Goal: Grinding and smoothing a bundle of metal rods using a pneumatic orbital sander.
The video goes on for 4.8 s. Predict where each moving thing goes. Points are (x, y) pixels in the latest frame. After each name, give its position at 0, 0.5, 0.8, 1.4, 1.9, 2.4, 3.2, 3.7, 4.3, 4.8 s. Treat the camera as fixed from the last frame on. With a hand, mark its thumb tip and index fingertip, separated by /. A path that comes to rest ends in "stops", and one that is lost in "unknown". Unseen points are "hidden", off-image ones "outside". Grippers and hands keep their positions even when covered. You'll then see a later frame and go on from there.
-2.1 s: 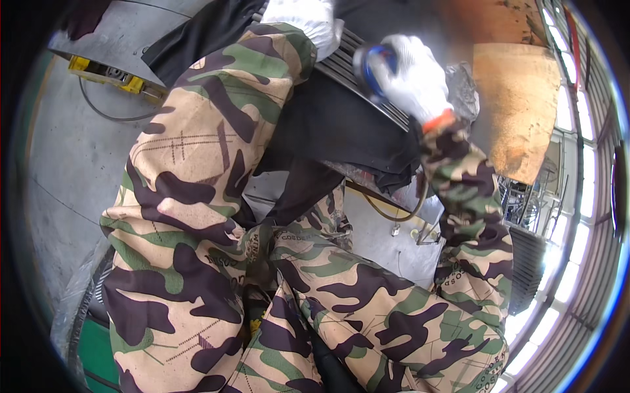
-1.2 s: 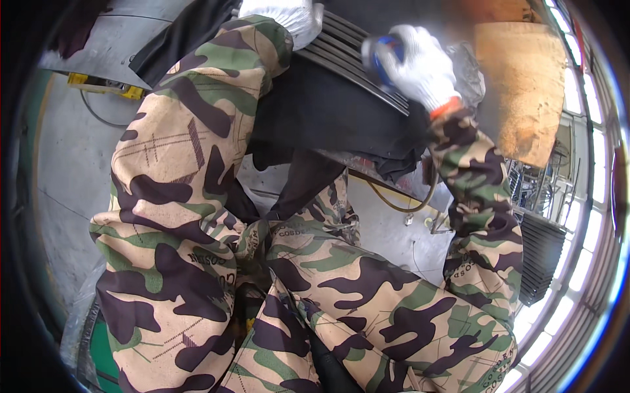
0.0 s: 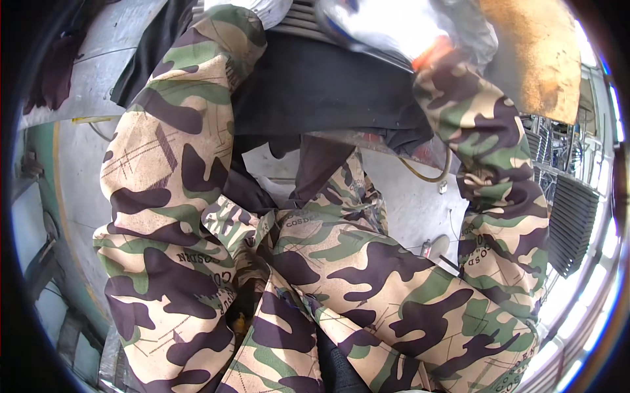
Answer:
blue pneumatic orbital sander: (346, 18) (370, 19) (388, 34) (392, 38) (388, 29) (337, 3) (350, 24) (361, 6) (354, 4) (341, 10)
bundle of metal rods: (305, 18) (312, 18) (321, 20) (315, 17) (313, 24) (300, 21) (306, 14) (310, 21) (305, 27) (302, 25)
right hand: (332, 1)/outside (357, 15)/(381, 0) (380, 33)/(399, 19) (382, 34)/(401, 19) (377, 25)/(397, 15) outside (338, 25)/(360, 4) (347, 5)/outside outside (324, 8)/outside

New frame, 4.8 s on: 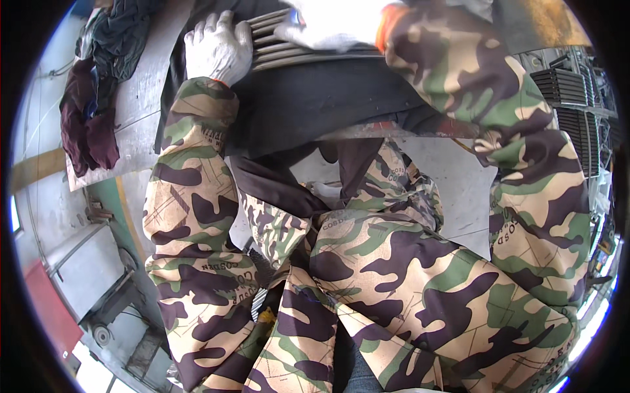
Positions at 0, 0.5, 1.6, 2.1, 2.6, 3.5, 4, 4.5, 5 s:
blue pneumatic orbital sander: (305, 20) (311, 35) (307, 19) (329, 30) (363, 28) (344, 35) (325, 19) (358, 18) (349, 31)
bundle of metal rods: (293, 41) (287, 38) (292, 38) (293, 35) (305, 34) (291, 42) (297, 39) (309, 46) (305, 54)
left hand: (242, 25)/(231, 13) (247, 21)/(230, 6) (242, 17)/(229, 6) (249, 17)/(239, 6) (243, 23)/(231, 9) (237, 30)/(223, 14) (250, 19)/(224, 7) (256, 31)/(227, 14) (257, 40)/(228, 21)
right hand: (288, 26)/outside (298, 45)/(313, 15) (292, 24)/outside (322, 11)/(328, 0) (363, 14)/(368, 1) (337, 22)/(335, 6) (320, 7)/outside (353, 5)/outside (344, 13)/(339, 4)

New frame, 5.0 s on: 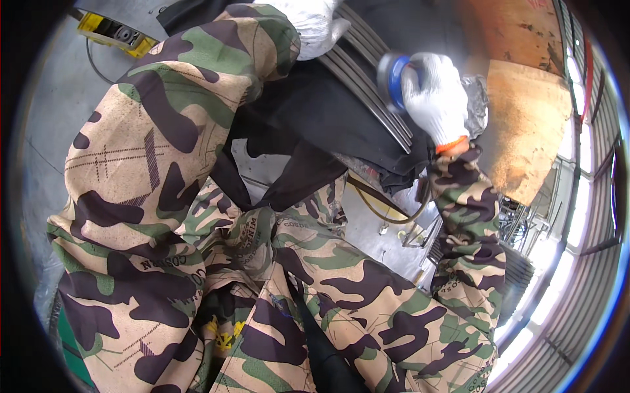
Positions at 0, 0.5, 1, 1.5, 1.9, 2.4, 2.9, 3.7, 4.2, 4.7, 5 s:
blue pneumatic orbital sander: (400, 82) (395, 99) (418, 93) (406, 102) (394, 94) (392, 90) (402, 67) (359, 55) (372, 34) (406, 68) (403, 77)
bundle of metal rods: (356, 65) (355, 60) (359, 61) (339, 63) (330, 60) (342, 58) (354, 51) (322, 38) (323, 45) (346, 51) (339, 63)
left hand: (340, 17)/outside (335, 10)/outside (346, 6)/outside (307, 15)/outside (303, 17)/outside (328, 17)/outside (336, 9)/outside (317, 5)/outside (320, 5)/outside (343, 1)/outside (321, 14)/outside
right hand: (411, 69)/(415, 61) (400, 84)/(405, 72) (426, 81)/(432, 68) (418, 93)/(424, 83) (411, 85)/(418, 82) (408, 78)/(419, 78) (415, 51)/(422, 52) (377, 39)/(383, 28) (396, 19)/(399, 17) (423, 54)/(431, 56) (420, 64)/(428, 64)

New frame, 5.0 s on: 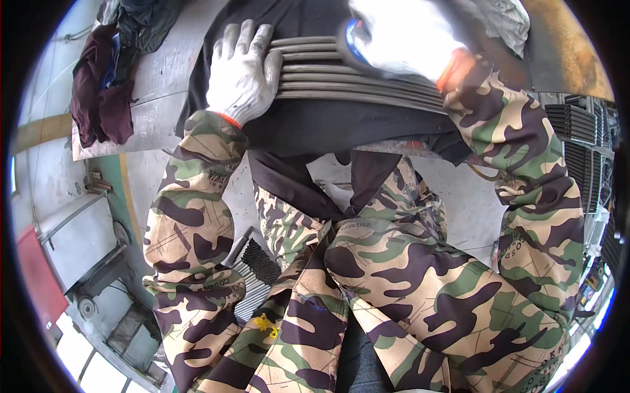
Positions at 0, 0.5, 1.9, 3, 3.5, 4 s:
blue pneumatic orbital sander: (362, 43) (392, 49) (354, 27) (346, 37) (343, 23) (394, 33)
bundle of metal rods: (323, 69) (323, 57) (324, 63) (322, 55) (325, 53) (333, 50)
left hand: (272, 52)/(266, 23) (254, 38)/(248, 15) (279, 47)/(265, 18) (267, 34)/(271, 21) (267, 32)/(269, 18) (264, 28)/(267, 14)
right hand: (362, 21)/(372, 11) (396, 28)/(402, 19) (351, 7)/outside (345, 9)/(352, 1) (338, 1)/outside (390, 6)/outside

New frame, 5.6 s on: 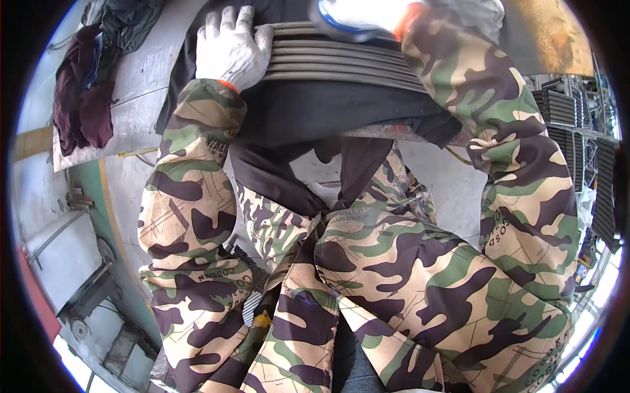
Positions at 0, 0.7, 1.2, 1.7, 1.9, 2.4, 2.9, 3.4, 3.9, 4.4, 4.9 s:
blue pneumatic orbital sander: (337, 18) (330, 23) (390, 21) (366, 25) (347, 28) (319, 25) (325, 24) (336, 19) (363, 18) (386, 18) (352, 14)
left hand: (262, 36)/(257, 20) (254, 28)/(254, 13) (259, 22)/(262, 11) (251, 20)/(251, 9) (258, 21)/(250, 5) (259, 17)/outside (263, 18)/outside (261, 19)/outside (270, 17)/outside (244, 16)/(244, 6) (254, 15)/outside
right hand: outside outside outside (365, 2)/outside (345, 4)/outside (313, 1)/outside (319, 0)/outside outside outside outside outside

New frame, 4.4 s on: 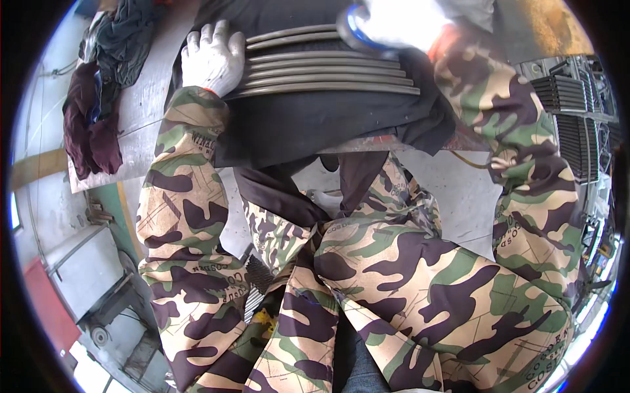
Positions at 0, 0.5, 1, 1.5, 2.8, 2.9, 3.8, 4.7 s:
blue pneumatic orbital sander: (364, 28) (328, 30) (300, 32) (303, 41) (313, 47) (321, 60) (342, 76) (314, 75)
bundle of metal rods: (300, 61) (301, 62) (301, 63) (299, 69) (300, 77) (297, 77) stops
left hand: (233, 43)/(232, 32) (242, 41)/(233, 23) (252, 34)/(241, 16) (253, 45)/(237, 26) (248, 63)/(233, 43) (247, 62)/(232, 42) (239, 71)/(229, 50) (246, 68)/(232, 48)
right hand: (362, 7)/outside (323, 6)/outside (292, 9)/outside (295, 18)/(304, 8) (306, 25)/(312, 15) (320, 38)/(326, 29) (342, 59)/(351, 48) (307, 59)/(311, 44)

